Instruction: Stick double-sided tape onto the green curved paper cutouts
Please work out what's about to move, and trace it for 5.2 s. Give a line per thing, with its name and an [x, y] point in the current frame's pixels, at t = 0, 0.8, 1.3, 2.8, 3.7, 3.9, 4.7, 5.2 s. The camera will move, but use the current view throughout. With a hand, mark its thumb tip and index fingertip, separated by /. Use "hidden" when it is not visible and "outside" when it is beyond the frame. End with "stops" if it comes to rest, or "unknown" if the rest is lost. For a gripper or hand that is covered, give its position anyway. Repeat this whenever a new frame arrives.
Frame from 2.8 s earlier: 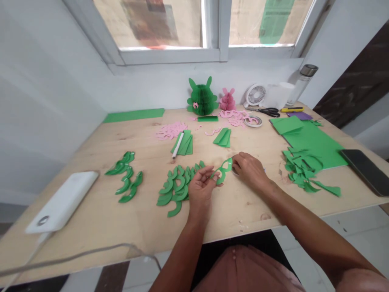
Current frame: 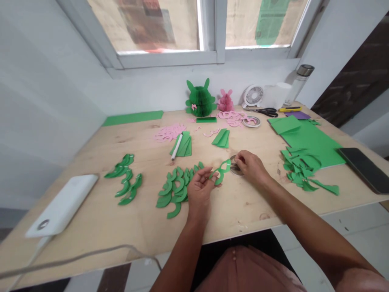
green curved paper cutout: [222, 172] [220, 165] [219, 163] [220, 167] [220, 165] stops
left hand: [218, 176]/[211, 169] [217, 170]/[211, 161] [218, 170]/[210, 162] [225, 173]/[220, 170] [224, 174]/[224, 177] stops
right hand: [237, 160]/[237, 163] [227, 174]/[225, 176] [226, 173]/[225, 175] [229, 172]/[226, 174] [228, 174]/[224, 176] stops

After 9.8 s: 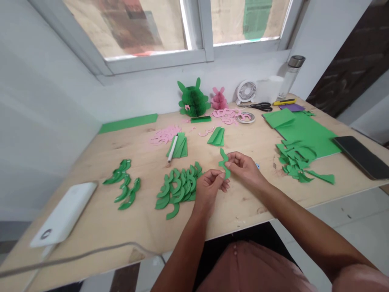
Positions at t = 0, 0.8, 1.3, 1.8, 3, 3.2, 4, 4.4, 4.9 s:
green curved paper cutout: [224, 164] [227, 176] [230, 180] [231, 191] [227, 177] stops
small blue thread snips: [257, 166] [257, 166] [257, 166] [257, 166] [241, 164] stops
left hand: [226, 174]/[224, 178] [228, 175]/[225, 181] [228, 174]/[226, 176] [229, 202]/[233, 192] [238, 205]/[238, 193] [238, 205]/[239, 195] stops
right hand: [224, 164]/[227, 164] [225, 164]/[229, 170] [226, 164]/[230, 171] [224, 174]/[225, 177] [241, 168]/[240, 163] stops

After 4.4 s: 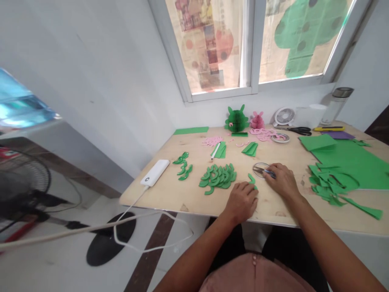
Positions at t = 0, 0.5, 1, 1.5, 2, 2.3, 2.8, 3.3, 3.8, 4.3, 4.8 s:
right hand: [265, 173]/[266, 171] [265, 173]/[266, 170] [264, 173]/[266, 171] [264, 173]/[266, 170] [264, 173]/[266, 170] [265, 173]/[266, 171] [265, 173]/[266, 171] [264, 172]/[266, 170] [265, 170]/[266, 168] [272, 168]/[270, 165] [271, 168]/[269, 165]

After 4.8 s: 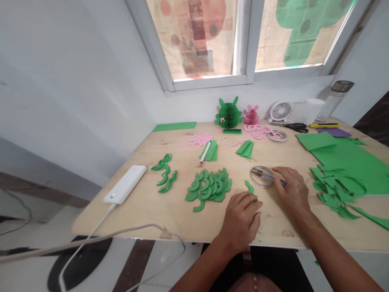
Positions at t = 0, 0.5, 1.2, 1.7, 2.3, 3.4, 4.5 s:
thin double-sided tape roll: [262, 176] [265, 176] [260, 175] [259, 177] [261, 177] [259, 176] [260, 166]
small blue thread snips: [267, 176] [271, 178] [271, 178] [271, 178] [271, 178] [261, 173] [290, 156]
left hand: [260, 214]/[265, 206] [261, 171]/[268, 167] [258, 176]/[263, 174] [257, 176]/[259, 180] [257, 178]/[258, 182] [248, 172]/[250, 176] [260, 171]/[262, 172]
right hand: [275, 176]/[272, 172] [281, 173]/[276, 171] [309, 170]/[304, 172] [259, 167]/[257, 169] [257, 156]/[255, 157] [259, 175]/[260, 173] [289, 147]/[284, 151]

